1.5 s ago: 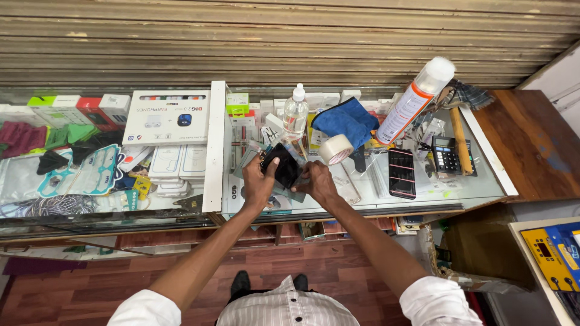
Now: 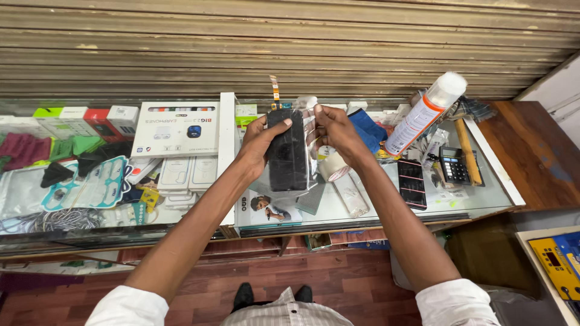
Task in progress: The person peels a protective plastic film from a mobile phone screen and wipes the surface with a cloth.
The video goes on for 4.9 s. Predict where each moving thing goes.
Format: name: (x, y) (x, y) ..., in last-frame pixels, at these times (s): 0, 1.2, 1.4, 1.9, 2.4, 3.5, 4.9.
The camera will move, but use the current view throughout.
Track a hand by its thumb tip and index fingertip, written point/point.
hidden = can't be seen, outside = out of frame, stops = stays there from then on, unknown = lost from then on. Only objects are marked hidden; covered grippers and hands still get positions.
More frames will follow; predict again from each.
black phone screen with clear film: (287, 151) (302, 170) (303, 170) (300, 169) (303, 171) (300, 172) (310, 164)
left hand: (289, 123)/(289, 122) (306, 143)/(309, 138) (311, 147)/(311, 139) (314, 152)/(307, 126) (318, 154)/(310, 133) (316, 155)/(311, 132) (328, 156)/(336, 133)
right hand: (315, 108)/(305, 119) (354, 203)/(355, 191) (355, 203)/(356, 190) (339, 225)/(339, 205) (337, 228)/(331, 214) (352, 147)/(354, 139) (345, 144)/(347, 138)

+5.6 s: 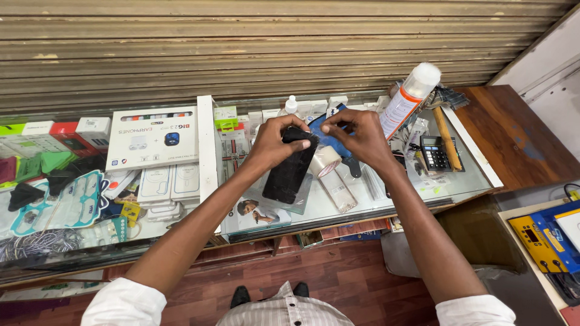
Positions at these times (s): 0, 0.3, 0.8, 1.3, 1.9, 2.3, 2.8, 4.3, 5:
left hand: (308, 147)/(305, 133) (309, 144)/(308, 131) (309, 143)/(306, 132) (309, 144)/(307, 133) (308, 146)/(306, 134) (306, 144)/(305, 134) (305, 138)/(304, 134) (303, 132)/(304, 128) (319, 154)/(311, 125)
right hand: (325, 129)/(324, 124) (340, 112)/(333, 104) (327, 129)/(322, 121) (319, 136)/(317, 127) (317, 140)/(316, 132) (319, 143)/(318, 134) (320, 135)/(320, 128) (336, 139)/(339, 124) (323, 148)/(315, 140)

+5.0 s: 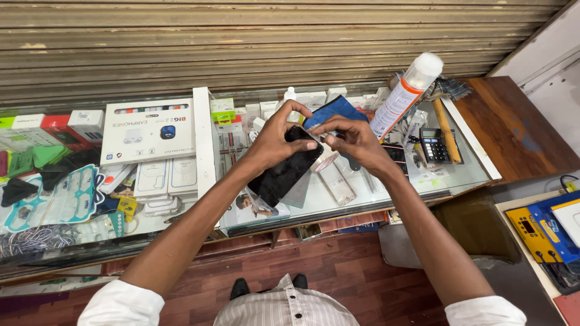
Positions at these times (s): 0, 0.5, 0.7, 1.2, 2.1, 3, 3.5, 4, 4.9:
black phone screen with clear film: (286, 167) (286, 171) (285, 172) (285, 176) (284, 170) (282, 176) (289, 175) (295, 173) (298, 174)
left hand: (319, 148)/(311, 117) (320, 156)/(315, 124) (320, 156)/(317, 125) (324, 167)/(327, 118) (319, 148)/(317, 134) (316, 143)/(311, 142) (319, 143)/(313, 143) (321, 144)/(314, 143) (322, 147)/(319, 142)
right hand: (323, 141)/(315, 133) (325, 148)/(317, 139) (326, 156)/(320, 143) (326, 139)/(322, 135) (334, 126)/(327, 115) (329, 132)/(325, 135) (326, 130)/(322, 123) (333, 133)/(328, 123) (331, 141)/(330, 131)

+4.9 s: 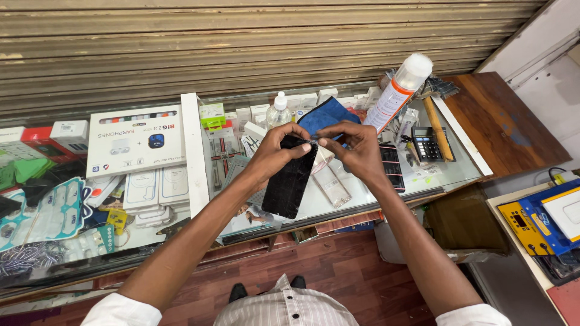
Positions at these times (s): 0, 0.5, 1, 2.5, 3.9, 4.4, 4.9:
left hand: (312, 150)/(308, 144) (312, 152)/(308, 146) (314, 156)/(311, 148) (321, 162)/(312, 136) (317, 166)/(307, 130) (314, 158)/(304, 142) (313, 155)/(311, 138)
right hand: (320, 142)/(319, 132) (323, 149)/(321, 141) (325, 151)/(322, 145) stops

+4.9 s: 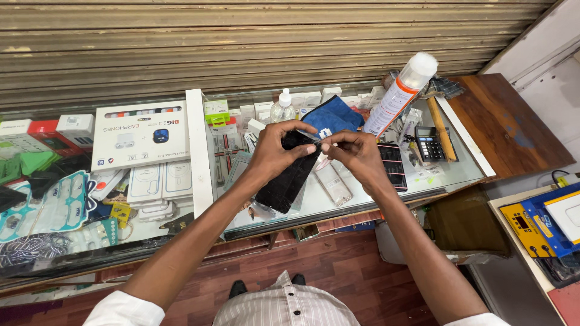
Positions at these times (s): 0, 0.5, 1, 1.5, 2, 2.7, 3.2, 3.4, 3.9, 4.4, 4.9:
black phone screen with clear film: (288, 172) (298, 180) (309, 175) (308, 170) (308, 169) (309, 169) (307, 169) (304, 167) (291, 152) stops
left hand: (316, 152)/(314, 135) (309, 146)/(314, 139) (303, 138)/(307, 134) (304, 130)/(302, 130) (302, 132)/(307, 131) (305, 134)/(307, 129) (303, 134)/(305, 130) (304, 133)/(305, 129) (286, 117)/(287, 113) (279, 114)/(281, 110) (275, 111)/(277, 107)
right hand: (325, 148)/(323, 144) (338, 131)/(336, 121) (319, 137)/(323, 131) (316, 141)/(318, 135) (314, 143)/(317, 137) (312, 143)/(314, 136) (312, 146)/(313, 137) (312, 148)/(313, 138) (320, 158)/(321, 150) (326, 152)/(327, 140) (330, 147)/(324, 145)

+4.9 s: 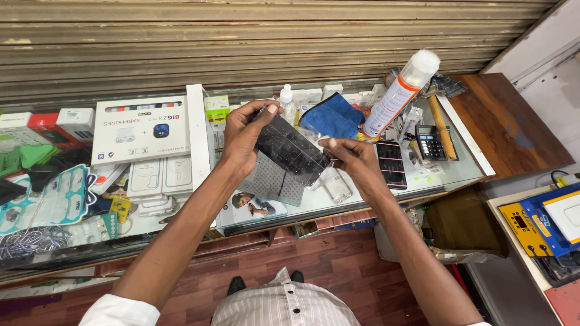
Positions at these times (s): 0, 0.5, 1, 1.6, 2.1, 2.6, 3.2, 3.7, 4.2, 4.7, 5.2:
black phone screen with clear film: (290, 149) (293, 137) (294, 155) (292, 164) (293, 158) (270, 125) (283, 156) (292, 169) (294, 163) (293, 169) (316, 183)
left hand: (275, 109)/(278, 106) (287, 125)/(265, 91) (302, 134)/(296, 124) (307, 141)/(303, 131) (304, 134)/(300, 124) (274, 110)/(251, 95) (291, 138)/(286, 128) (303, 153)/(300, 139) (304, 147)/(303, 137) (309, 157)/(306, 146) (333, 173)/(335, 160)
right hand: (330, 146)/(324, 144) (329, 140)/(327, 136) (320, 135)/(319, 131) (320, 139)/(320, 138) (326, 138)/(321, 140) (335, 151)/(338, 137) (334, 139)/(334, 119) (323, 138)/(320, 125) (312, 140)/(317, 108) (329, 143)/(328, 140) (346, 178)/(349, 164)

